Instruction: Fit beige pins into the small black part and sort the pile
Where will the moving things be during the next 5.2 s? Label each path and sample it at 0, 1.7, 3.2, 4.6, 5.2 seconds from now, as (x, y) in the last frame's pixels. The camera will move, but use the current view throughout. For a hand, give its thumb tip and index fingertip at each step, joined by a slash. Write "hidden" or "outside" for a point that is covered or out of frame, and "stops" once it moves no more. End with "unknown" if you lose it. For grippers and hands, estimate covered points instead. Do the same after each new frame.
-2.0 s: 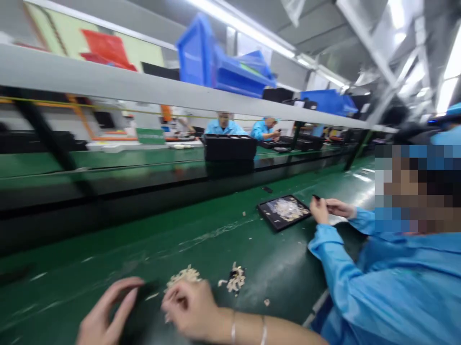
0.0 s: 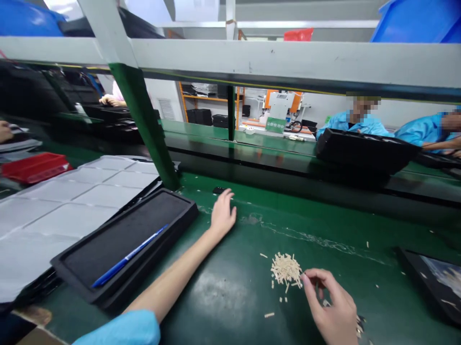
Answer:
small black plastic part: (218, 191) (277, 284) (280, 276) stops
left hand: (234, 208)/(234, 196) (287, 282)/(283, 278) (287, 285)/(284, 282) (287, 278)/(282, 278) (287, 280)/(282, 281)
right hand: (307, 280)/(307, 282) (295, 278)/(298, 288) (290, 276)/(294, 284) (297, 268)/(295, 272) (291, 272)/(294, 279)

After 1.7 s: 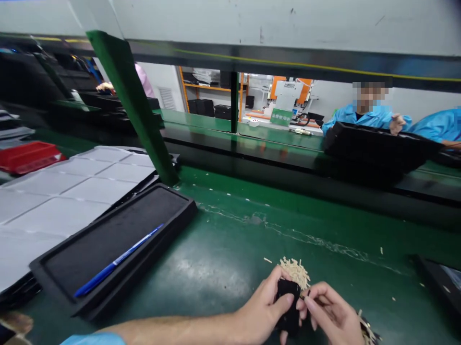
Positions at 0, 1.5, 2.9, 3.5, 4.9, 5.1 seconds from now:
small black plastic part: (287, 305) (290, 292) (291, 288) (291, 291) (288, 282) (288, 283)
left hand: (298, 297)/(291, 290) (297, 298)/(293, 294) (296, 291)/(290, 290) (297, 294)/(290, 293) (289, 301)/(298, 271) (288, 302)/(300, 274)
right hand: (306, 293)/(309, 303) (299, 287)/(304, 296) (308, 279)/(304, 282) (301, 283)/(303, 291) (301, 295)/(304, 304) (302, 297)/(305, 303)

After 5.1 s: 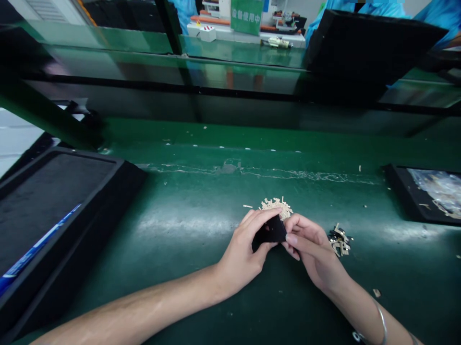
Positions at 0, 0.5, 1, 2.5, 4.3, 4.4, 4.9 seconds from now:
small black plastic part: (269, 231) (267, 235) (265, 236) (261, 243) hidden hidden hidden
left hand: (272, 239)/(284, 213) (276, 243)/(281, 213) (278, 245)/(281, 213) (271, 240)/(277, 214) (240, 133)/(236, 131) (240, 139)/(236, 136) (256, 154)/(251, 143)
right hand: (286, 235)/(290, 239) (291, 220)/(288, 230) (288, 224)/(289, 232) (285, 231)/(288, 239) (281, 228)/(282, 241) (278, 231)/(279, 243) (269, 238)/(271, 248)

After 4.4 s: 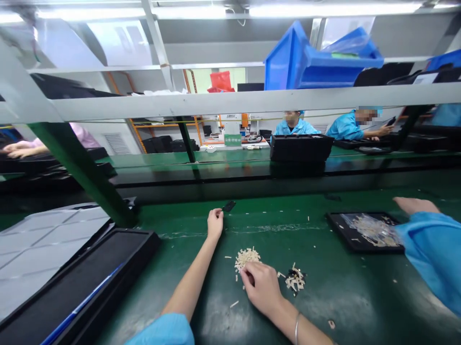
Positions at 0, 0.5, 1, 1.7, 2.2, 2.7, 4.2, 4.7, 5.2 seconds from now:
left hand: (223, 209)/(220, 207) (235, 217)/(232, 210) (235, 215)/(224, 208) (237, 228)/(231, 217) (240, 246)/(239, 229) (228, 234)/(230, 228) (266, 321)/(264, 277) (277, 315)/(267, 273) (278, 274)/(280, 272)
right hand: (244, 271)/(246, 282) (239, 278)/(242, 288) (234, 291)/(237, 293) (231, 299)/(231, 301) (232, 281)/(231, 284) (238, 275)/(235, 269) (277, 236)/(277, 232) (286, 226)/(283, 229) (283, 228)/(280, 232)

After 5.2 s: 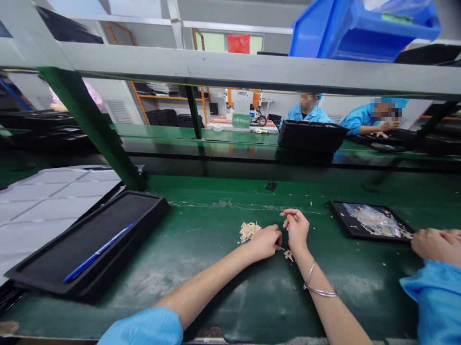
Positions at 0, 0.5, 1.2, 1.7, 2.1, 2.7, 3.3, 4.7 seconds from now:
left hand: (278, 248)/(280, 246) (263, 235)/(264, 235) (245, 221)/(247, 222) (248, 224)/(251, 221) (248, 225)/(251, 222) (246, 225)/(249, 214) (244, 216)/(245, 210) (246, 217)/(245, 224)
right hand: (288, 209)/(285, 212) (267, 222)/(265, 223) (279, 232)/(277, 234) (261, 227)/(258, 231) (272, 235)/(268, 234) (286, 235)/(283, 239) (246, 219)/(248, 225) (294, 231)/(285, 238)

